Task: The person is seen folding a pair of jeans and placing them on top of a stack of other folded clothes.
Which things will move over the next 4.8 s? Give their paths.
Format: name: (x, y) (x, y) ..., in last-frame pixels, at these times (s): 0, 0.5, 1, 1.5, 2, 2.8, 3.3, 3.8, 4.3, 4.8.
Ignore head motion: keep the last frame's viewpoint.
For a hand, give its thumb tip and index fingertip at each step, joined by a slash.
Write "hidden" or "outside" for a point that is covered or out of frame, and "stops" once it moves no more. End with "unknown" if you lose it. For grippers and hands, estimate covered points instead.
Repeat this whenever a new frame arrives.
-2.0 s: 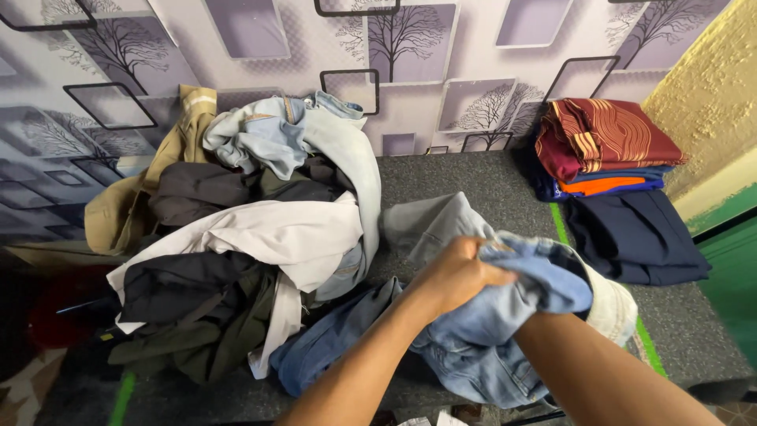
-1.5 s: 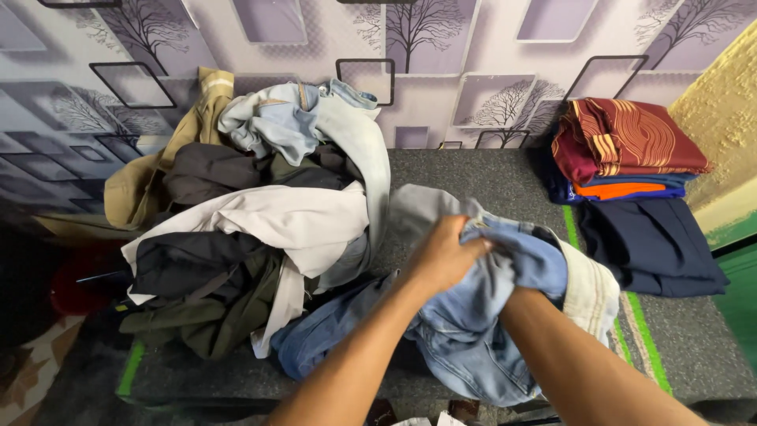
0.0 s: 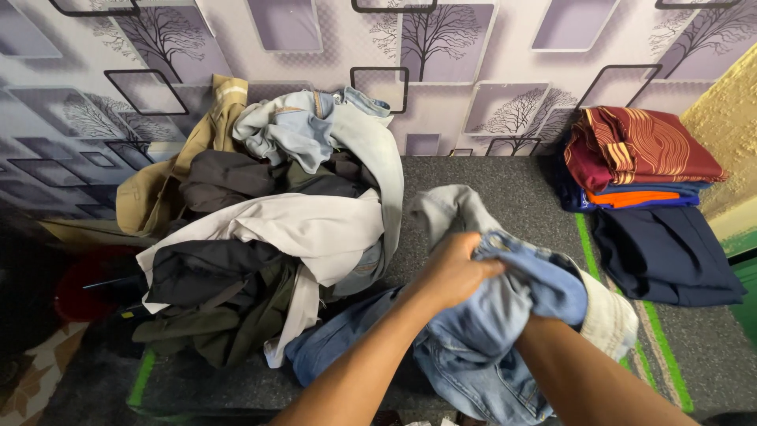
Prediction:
faded blue jeans: (485, 319) (451, 290) (459, 293) (465, 258) (489, 236) (484, 234) (449, 263) (452, 277) (447, 252) (450, 282)
left hand: (501, 267)/(488, 265) (414, 214)/(397, 213) (423, 231)/(407, 229) (405, 166)/(396, 168) (472, 204)/(534, 245) (453, 191)/(485, 237) (399, 198)/(411, 203) (413, 214)/(439, 209) (415, 214)/(473, 255) (434, 218)/(447, 223)
right hand: (419, 239)/(412, 231) (422, 241)/(412, 234) (467, 250)/(459, 244) (509, 239)/(503, 235) (483, 217)/(471, 208) (557, 229)/(543, 210) (511, 238)/(503, 234) (507, 222)/(507, 231) (555, 188)/(542, 199) (548, 250)/(531, 284)

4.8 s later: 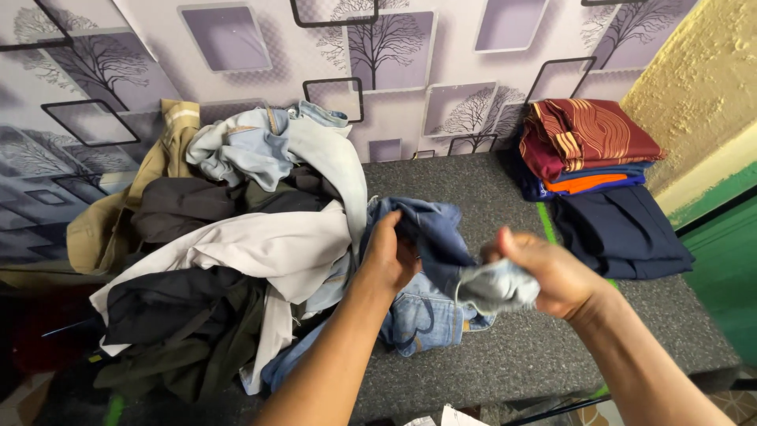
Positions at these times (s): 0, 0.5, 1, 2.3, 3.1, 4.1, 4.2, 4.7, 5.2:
faded blue jeans: (423, 272) (438, 237) (458, 270) (447, 291) (466, 292) (475, 291) (474, 294) (457, 302) (456, 307)
left hand: (404, 214)/(418, 217) (442, 244)/(464, 254) (426, 210)/(431, 205) (390, 328)/(380, 304) (428, 283)/(452, 260) (502, 246)/(490, 245) (496, 245)/(485, 243) (487, 257)/(478, 245) (481, 267)/(478, 254)
right hand: (507, 231)/(495, 265) (503, 205)/(501, 210) (524, 202)/(502, 238) (520, 302)/(548, 266) (515, 286)/(500, 268) (525, 204)/(547, 182) (530, 213)/(535, 221) (502, 243)/(497, 255) (498, 252)/(494, 265)

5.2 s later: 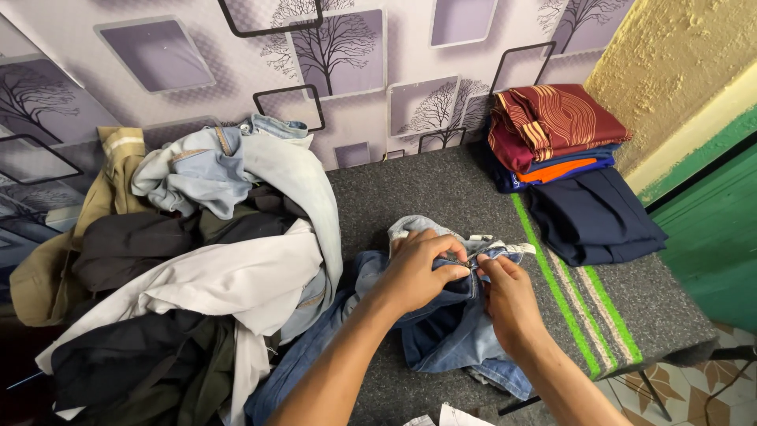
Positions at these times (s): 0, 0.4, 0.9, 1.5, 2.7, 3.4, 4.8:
faded blue jeans: (444, 319) (449, 327) (443, 332) (453, 337) (435, 330) (443, 314) (417, 332)
left hand: (465, 275)/(461, 261) (480, 267)/(466, 262) (472, 270)/(464, 269) (456, 263)/(456, 254) (437, 250)/(428, 249) (431, 228)/(433, 236) (412, 213)/(411, 252)
right hand: (482, 256)/(479, 270) (484, 254)/(478, 270) (493, 262)/(488, 274) (463, 274)/(473, 281) (446, 278)/(449, 253) (473, 255)/(468, 216) (404, 259)/(411, 245)

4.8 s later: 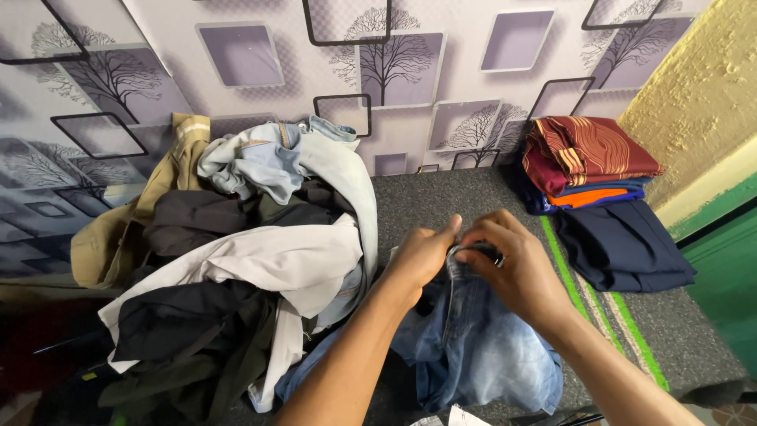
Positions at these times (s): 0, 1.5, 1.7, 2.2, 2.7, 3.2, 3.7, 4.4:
faded blue jeans: (461, 331) (474, 322) (471, 320) (467, 322) (478, 313) (459, 304) (453, 279) (438, 246)
left hand: (459, 222)/(453, 259) (476, 248)/(475, 250) (468, 248)/(470, 247) (477, 243)/(474, 244) (477, 211)/(472, 226) (425, 229)/(404, 224) (378, 189)/(371, 174) (380, 352)/(364, 331)
right hand: (458, 260)/(465, 247) (479, 232)/(482, 232) (475, 232)/(475, 231) (475, 229)/(472, 241) (483, 221)/(482, 243) (527, 268)/(499, 247) (524, 197)/(524, 185) (465, 319)/(489, 316)

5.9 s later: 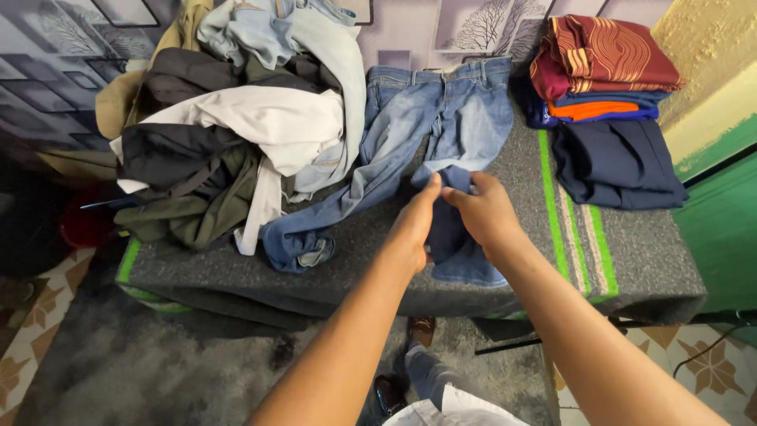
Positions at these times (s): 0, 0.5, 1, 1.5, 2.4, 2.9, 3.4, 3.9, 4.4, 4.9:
faded blue jeans: (426, 148) (455, 188) (480, 198) (493, 203) (486, 201) (471, 203) (467, 209) (470, 210) (475, 218) (495, 223)
left hand: (431, 176)/(439, 195) (462, 254)/(475, 252) (457, 244)/(471, 247) (503, 311)/(514, 302) (488, 344)/(498, 356) (480, 285)/(494, 305) (478, 272)/(492, 292) (476, 264)/(482, 284) (483, 283)/(480, 275) (507, 339)/(492, 352)
right hand: (445, 193)/(451, 188) (494, 239)/(484, 246) (514, 353)/(489, 332) (529, 253)/(516, 255) (520, 326)/(513, 324) (532, 360)/(498, 357) (557, 368)/(533, 371) (515, 330)/(499, 323) (533, 329)/(513, 330) (569, 375)/(539, 378)

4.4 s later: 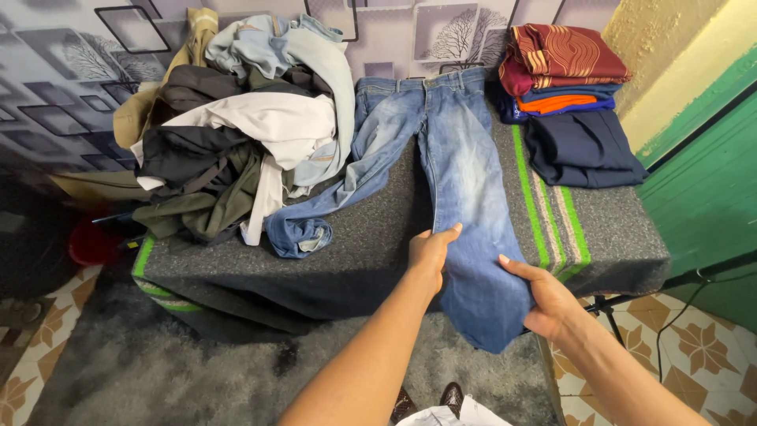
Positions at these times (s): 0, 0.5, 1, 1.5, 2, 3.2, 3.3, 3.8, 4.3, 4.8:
faded blue jeans: (450, 172) (467, 176) (460, 186) (456, 186) (448, 172) (429, 151) (428, 148) (424, 164) (418, 192) (426, 200)
left hand: (460, 226)/(458, 224) (485, 278)/(473, 292) (447, 293)/(443, 306) (479, 381)/(481, 371) (440, 417)/(430, 411) (360, 229)/(359, 241) (376, 218)/(374, 235) (381, 231)/(384, 250) (382, 302)/(369, 294) (387, 290)/(378, 290)
right hand: (503, 258)/(488, 265) (535, 295)/(513, 306) (519, 386)/(501, 383) (520, 425)/(521, 420) (485, 383)/(490, 384) (381, 215)/(377, 218) (372, 214)/(362, 223) (373, 282)/(373, 284) (393, 321)/(380, 323) (416, 319)/(408, 322)

